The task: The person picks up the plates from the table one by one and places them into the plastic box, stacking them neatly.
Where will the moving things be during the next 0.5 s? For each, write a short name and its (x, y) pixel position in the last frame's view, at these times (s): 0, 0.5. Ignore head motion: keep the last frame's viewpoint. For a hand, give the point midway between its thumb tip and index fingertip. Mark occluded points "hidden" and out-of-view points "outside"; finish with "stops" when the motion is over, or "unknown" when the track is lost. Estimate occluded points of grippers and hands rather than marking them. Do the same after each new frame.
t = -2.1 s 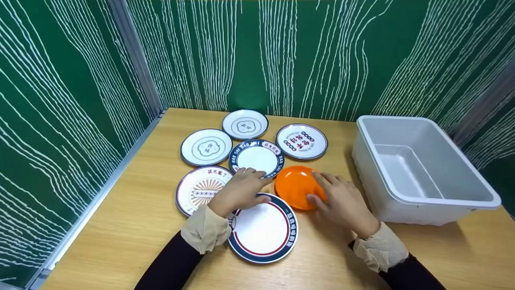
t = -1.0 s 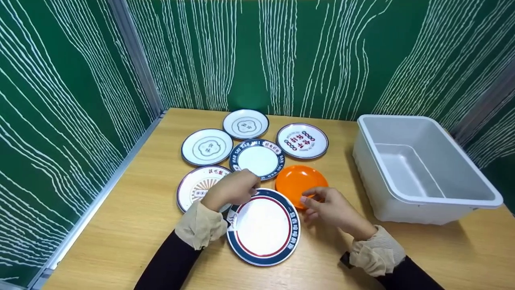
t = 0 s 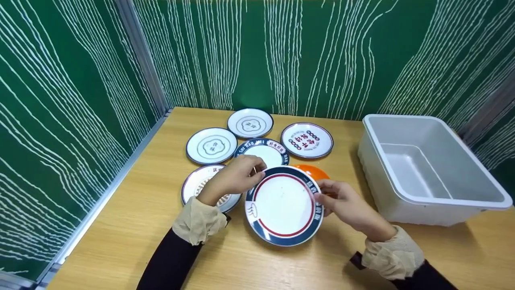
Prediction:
large plate with navy rim and red ring: (284, 206) (323, 170)
left hand: (276, 171) (261, 161)
right hand: (321, 190) (366, 163)

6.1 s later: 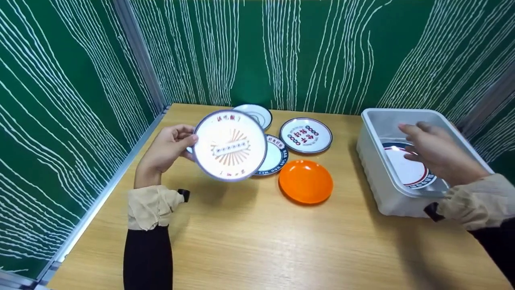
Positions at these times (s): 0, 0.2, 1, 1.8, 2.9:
white plate with orange sunburst: (229, 146) (238, 132) (284, 128) (300, 135) (415, 125)
plate with blue lettered rim: (270, 156) (270, 156) (270, 156) (270, 156) (259, 155)
left hand: (210, 134) (214, 127) (262, 136) (275, 146) (246, 154)
right hand: (422, 119) (403, 112) (332, 126) (345, 135) (459, 131)

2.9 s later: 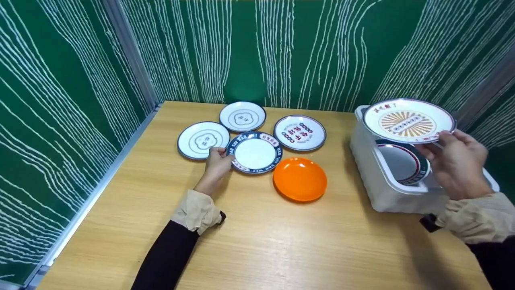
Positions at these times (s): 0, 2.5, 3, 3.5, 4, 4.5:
white plate with orange sunburst: (409, 122) hidden (397, 161) stops
plate with blue lettered rim: (254, 153) (250, 145) (254, 146) (258, 144) (277, 141) (294, 149)
left hand: (241, 152) (239, 143) (242, 144) (244, 142) (259, 139) (270, 143)

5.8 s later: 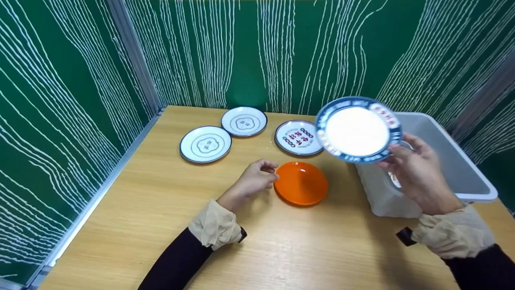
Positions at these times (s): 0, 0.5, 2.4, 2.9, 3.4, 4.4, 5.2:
plate with blue lettered rim: (358, 130) (419, 129) hidden (393, 161) (394, 161) stops
orange plate: (301, 184) (301, 183) (299, 184) (300, 184) (299, 183) (301, 154) (320, 147)
left hand: (287, 170) (288, 172) (289, 177) (289, 177) (289, 176) (287, 149) (295, 139)
right hand: (401, 136) (458, 139) unknown

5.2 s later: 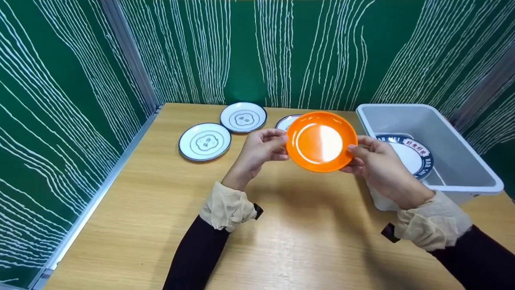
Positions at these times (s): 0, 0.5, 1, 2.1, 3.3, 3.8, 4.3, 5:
orange plate: (322, 142) (354, 133) (406, 127) (423, 154) (398, 157) stops
white plate with blue flower outline: (205, 142) (205, 142) (205, 142) (206, 142) (205, 141) (209, 130) (233, 113) (287, 120)
left hand: (296, 135) (255, 127) (214, 138) (192, 153) (195, 146) (196, 133) (217, 116) (265, 118)
right hand: (356, 142) (387, 133) (436, 126) (460, 150) (440, 144) (433, 131) (394, 116) (340, 129)

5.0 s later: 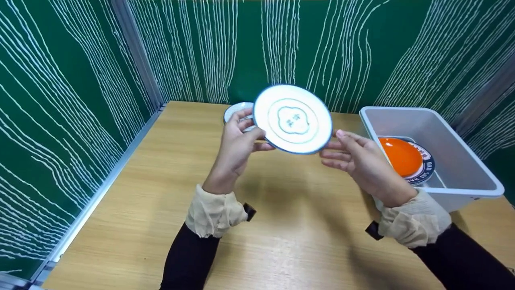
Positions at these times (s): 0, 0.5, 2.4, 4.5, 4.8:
white plate with blue flower outline: (293, 119) (314, 126) hidden (403, 157) (401, 157)
white plate with blue flower outline: (237, 113) (237, 113) (247, 118) (263, 116) (266, 120)
left hand: (271, 117) (290, 126) (252, 132) (254, 123) (252, 125)
right hand: (345, 130) (358, 134) unknown

